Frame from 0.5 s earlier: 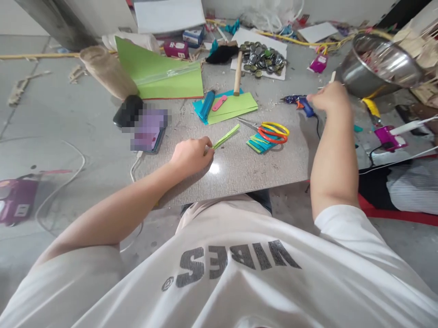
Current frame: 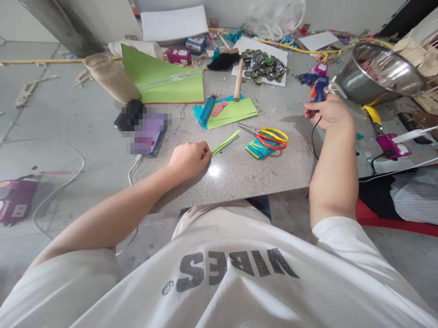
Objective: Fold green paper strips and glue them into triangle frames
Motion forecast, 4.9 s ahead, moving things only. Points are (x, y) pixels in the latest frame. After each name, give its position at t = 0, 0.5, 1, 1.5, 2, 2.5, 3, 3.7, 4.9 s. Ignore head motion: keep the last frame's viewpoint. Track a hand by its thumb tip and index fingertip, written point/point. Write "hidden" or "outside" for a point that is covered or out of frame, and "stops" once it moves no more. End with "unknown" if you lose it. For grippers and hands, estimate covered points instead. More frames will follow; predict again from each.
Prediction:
folded green paper strip: (223, 145) (223, 148) (215, 153) (210, 156) (210, 156) (212, 155) (212, 155) (212, 150) (213, 149)
blue hot glue gun: (293, 108) (278, 106) (241, 145) (236, 145) (236, 145) (236, 145) (236, 146) (245, 136) (245, 138)

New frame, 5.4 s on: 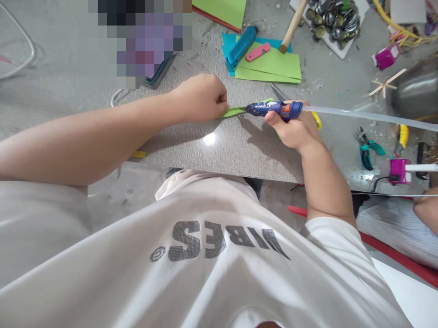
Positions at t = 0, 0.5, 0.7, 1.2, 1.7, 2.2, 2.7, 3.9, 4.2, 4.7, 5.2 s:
folded green paper strip: (237, 111) (236, 110) (240, 95) (248, 111) (263, 104) (272, 151) (272, 151) (272, 151) (272, 151) (273, 123) (224, 132)
blue hot glue gun: (276, 109) (277, 107) (313, 81) (338, 68) (298, 68) (254, 80) (259, 76) (257, 80) (335, 39) (333, 44) (275, 74)
left hand: (223, 107)/(220, 111) (222, 105)/(218, 110) (218, 94)/(213, 100) (221, 107)/(217, 113) (249, 122)/(242, 121) (250, 111)/(236, 123) (247, 121)/(241, 121) (264, 128)/(245, 127) (251, 161)/(261, 154) (247, 181)/(270, 163) (223, 180)/(243, 168)
right hand: (257, 114)/(278, 126) (270, 109)/(268, 125) (330, 73)/(289, 101) (315, 70)/(302, 85) (279, 88)/(278, 81) (248, 103)/(250, 89) (244, 100)/(248, 81) (241, 79)/(256, 90) (296, 53)/(281, 72) (320, 56)/(285, 86) (280, 62)/(261, 96)

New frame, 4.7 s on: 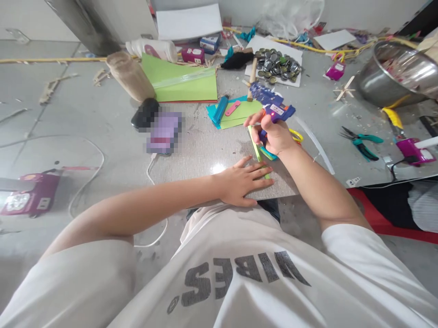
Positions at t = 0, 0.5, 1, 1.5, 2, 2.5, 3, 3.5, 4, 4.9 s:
folded green paper strip: (258, 152) (223, 170) (224, 168) (223, 169) (221, 164) (235, 156) (236, 152) (229, 149) (230, 147) (226, 151)
blue hot glue gun: (271, 101) (245, 123) (242, 127) (242, 127) (246, 125) (252, 118) (266, 110) (259, 129) (256, 134) (251, 141)
left hand: (256, 203)/(273, 181) (235, 208)/(250, 193) (237, 206)/(252, 194) (237, 202)/(251, 194) (240, 204)/(241, 194) (230, 170)/(230, 170) (217, 157)/(223, 160) (221, 154)/(221, 156) stops
right hand: (262, 114)/(257, 126) (243, 119)/(243, 136) (239, 116)/(248, 141) (246, 124)/(242, 143) (248, 111)/(249, 143) (252, 113)/(249, 133) (266, 109)/(263, 120) (251, 130)/(258, 142) unknown

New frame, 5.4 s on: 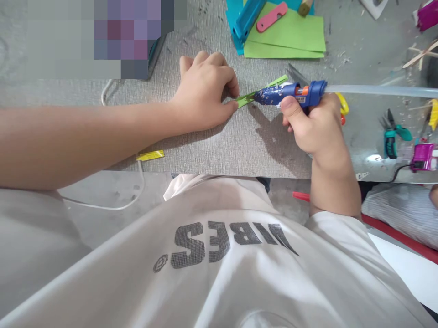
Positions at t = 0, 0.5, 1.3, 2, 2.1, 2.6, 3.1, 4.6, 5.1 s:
folded green paper strip: (248, 98) (249, 98) (258, 103) (256, 104) (257, 104) (259, 110) (260, 110) (247, 122) (248, 121)
blue hot glue gun: (291, 94) (294, 94) (390, 38) (379, 47) (379, 46) (373, 46) (368, 60) (351, 87) (351, 87)
left hand: (229, 105)/(232, 99) (231, 105)/(235, 103) (236, 106)/(243, 111) (236, 110)/(251, 88) (236, 111)/(253, 80) (239, 109)/(234, 116) (227, 108)/(226, 111) (229, 116)/(237, 125) (235, 113)/(229, 126)
right hand: (279, 95)/(284, 121) (279, 99)/(285, 115) (412, 19)/(380, 54) (411, 35)/(392, 53) (406, 37)/(386, 53) (368, 35)/(377, 55) (332, 80)/(353, 73) (260, 130)/(256, 137) (258, 130)/(261, 139)

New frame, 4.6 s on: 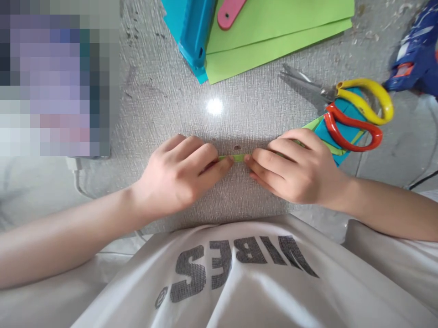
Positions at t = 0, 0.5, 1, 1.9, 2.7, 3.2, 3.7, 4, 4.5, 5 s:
folded green paper strip: (238, 159) (238, 159) (237, 159) (236, 159) (242, 159) (236, 160) (229, 156) (228, 176) (225, 194) (230, 191)
left hand: (214, 161)/(225, 168) (218, 159)/(215, 173) (214, 162)/(222, 170) (217, 161)/(214, 171) (221, 159)/(225, 167) (212, 163)/(213, 165) (185, 162)/(196, 143) (186, 176)/(200, 172) (200, 203)/(207, 198) (211, 207)/(210, 206)
right hand: (255, 165)/(252, 170) (252, 168)/(258, 173) (246, 168)/(254, 169) (246, 178)/(254, 165) (257, 166)/(256, 167) (259, 160)/(259, 162) (280, 158)/(267, 152) (270, 172)/(267, 172) (256, 183)/(262, 183) (252, 172)/(239, 158)

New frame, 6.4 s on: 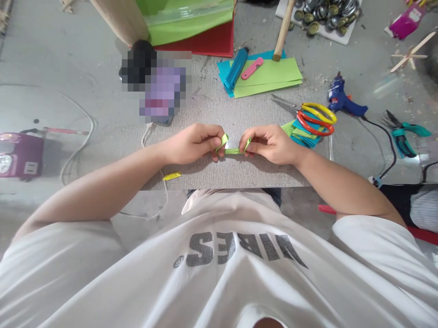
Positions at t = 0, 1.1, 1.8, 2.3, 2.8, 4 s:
folded green paper strip: (233, 150) (232, 156) (232, 143) (230, 138) (232, 138) (238, 146)
left hand: (226, 145)/(218, 153) (244, 163)/(237, 153) (224, 119)/(218, 129) (218, 114)/(215, 126) (222, 121)/(213, 132) (232, 131)/(214, 138)
right hand: (240, 150)/(242, 153) (236, 154)/(237, 157) (238, 159)/(231, 153) (234, 165)/(238, 159) (239, 166)/(242, 160) (251, 136)/(244, 143)

